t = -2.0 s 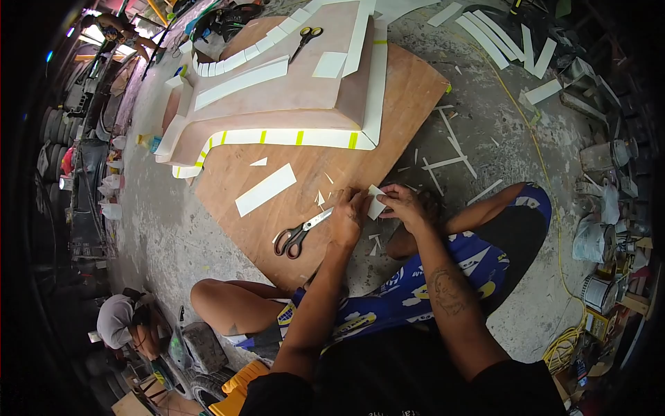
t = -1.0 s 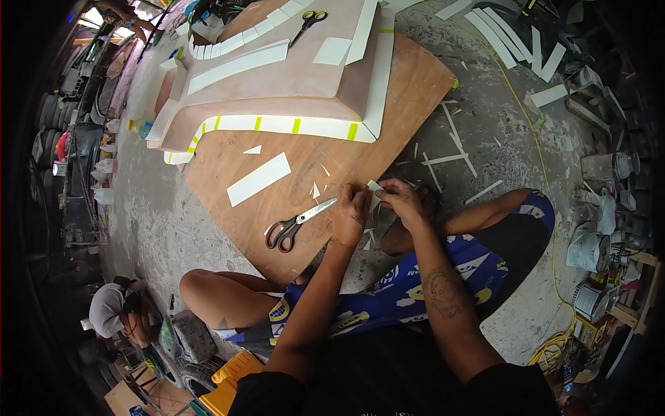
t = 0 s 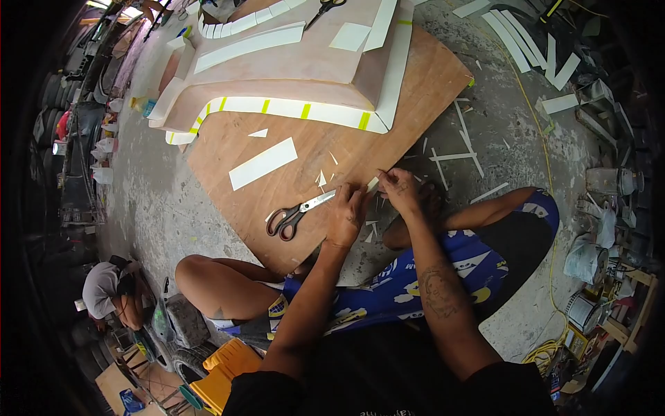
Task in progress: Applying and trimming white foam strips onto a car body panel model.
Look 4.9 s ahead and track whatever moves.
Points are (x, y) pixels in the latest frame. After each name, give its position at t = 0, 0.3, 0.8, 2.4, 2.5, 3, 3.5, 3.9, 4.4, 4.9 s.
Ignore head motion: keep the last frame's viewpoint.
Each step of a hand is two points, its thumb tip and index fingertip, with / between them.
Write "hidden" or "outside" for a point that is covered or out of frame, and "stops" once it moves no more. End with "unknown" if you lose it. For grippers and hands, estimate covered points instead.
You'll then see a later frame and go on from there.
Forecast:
small white foam piece: (372, 184) (375, 183) (383, 187) (365, 127) stops
left hand: (368, 197)/(365, 187) (370, 198)/(369, 190) (366, 200)/(367, 184) (356, 123)/(354, 119) (355, 124)/(353, 119) stops
right hand: (376, 170)/(382, 183) (378, 171)/(384, 182) (383, 175)/(393, 179) (375, 140)/(380, 135) (372, 140)/(378, 136) (373, 136)/(378, 134) stops

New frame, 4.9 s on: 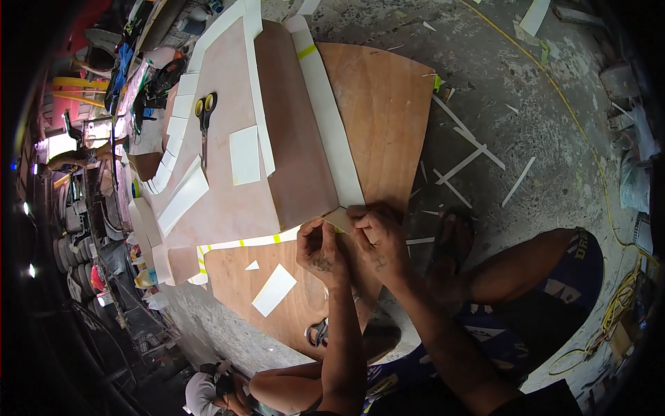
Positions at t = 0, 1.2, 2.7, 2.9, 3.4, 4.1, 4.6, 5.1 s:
right hand: (356, 225)/(361, 224) (357, 227)/(360, 222) (357, 225)/(359, 223) (356, 226)/(358, 223) (356, 225)/(356, 213) (346, 221)/(340, 205) stops

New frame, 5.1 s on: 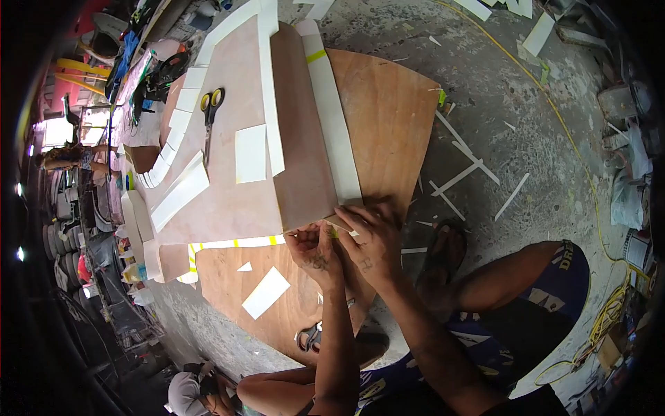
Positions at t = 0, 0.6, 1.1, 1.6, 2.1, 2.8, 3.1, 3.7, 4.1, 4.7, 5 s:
left hand: (324, 221)/(307, 221) (331, 217)/(316, 218) (326, 226)/(306, 227) (324, 221)/(263, 210) (325, 216)/(268, 202) (323, 217)/(267, 204) (323, 217)/(268, 204) (326, 218)/(262, 206) (328, 218)/(258, 207) stops
right hand: (344, 225)/(340, 207) (341, 222)/(336, 213) (342, 223)/(338, 211) (342, 220)/(336, 209) (348, 219)/(336, 207) (346, 216)/(339, 209) (346, 218)/(338, 208) (348, 224)/(343, 207) (355, 232)/(349, 205) stops

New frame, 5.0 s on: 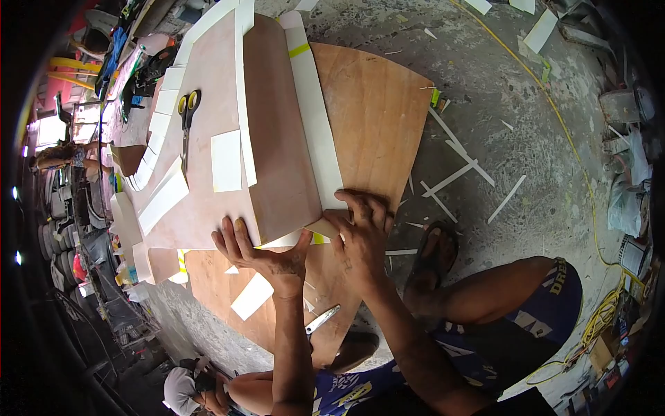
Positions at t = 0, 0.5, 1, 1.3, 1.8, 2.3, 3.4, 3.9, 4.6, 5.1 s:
small white foam piece: (322, 228) (324, 225) (331, 210) (335, 209) (331, 212) (325, 225) (326, 224) (326, 226) (320, 230) (321, 230)
left hand: (316, 226)/(237, 220) (309, 226)/(232, 226) (319, 214)/(314, 215) (322, 210)/(314, 218) (320, 212)/(308, 226) (314, 225)/(308, 235) (309, 221)/(306, 230) (308, 222)/(308, 230) (303, 226)/(303, 237) (304, 226)/(304, 237)
right hand: (339, 238)/(329, 216) (339, 230)/(331, 215) (339, 214)/(334, 202) (338, 212)/(335, 202) (339, 216)/(334, 205) (335, 231)/(339, 221) (327, 227)/(323, 212) (327, 229)/(325, 213) (325, 235)/(323, 216) (323, 233)/(323, 217)

